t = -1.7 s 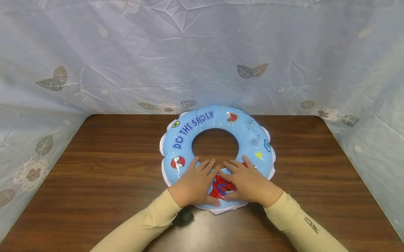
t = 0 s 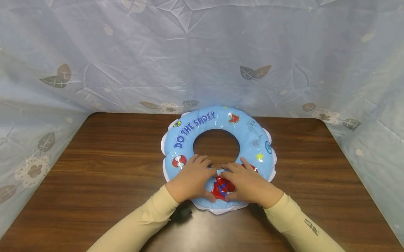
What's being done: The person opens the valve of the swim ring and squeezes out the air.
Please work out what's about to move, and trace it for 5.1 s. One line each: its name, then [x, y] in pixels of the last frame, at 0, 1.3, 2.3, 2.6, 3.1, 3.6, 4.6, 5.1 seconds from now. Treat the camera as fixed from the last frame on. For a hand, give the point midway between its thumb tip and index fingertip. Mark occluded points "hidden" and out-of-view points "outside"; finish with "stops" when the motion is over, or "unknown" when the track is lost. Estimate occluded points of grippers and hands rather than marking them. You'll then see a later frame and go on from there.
left hand: [216, 186] [207, 179] [219, 185] [219, 185] unknown
right hand: [222, 187] [234, 180] [239, 175] [235, 174] [224, 181] [225, 181] [225, 179] [226, 185]

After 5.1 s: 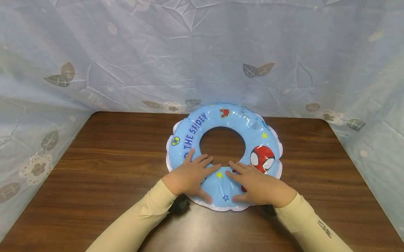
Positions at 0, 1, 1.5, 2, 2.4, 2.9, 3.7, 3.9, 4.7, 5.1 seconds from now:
right hand: [228, 185] [230, 189] [230, 188] [230, 188] [230, 188] [235, 185] [238, 186] stops

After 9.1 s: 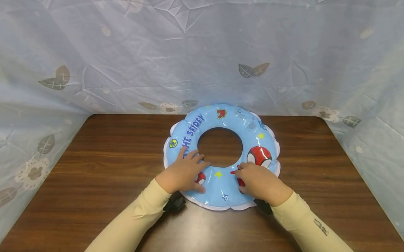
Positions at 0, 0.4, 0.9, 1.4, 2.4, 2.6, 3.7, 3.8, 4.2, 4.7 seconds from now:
right hand: [238, 186] [237, 185] [229, 186] [227, 186] [223, 191] [224, 190] [241, 183] [241, 182] stops

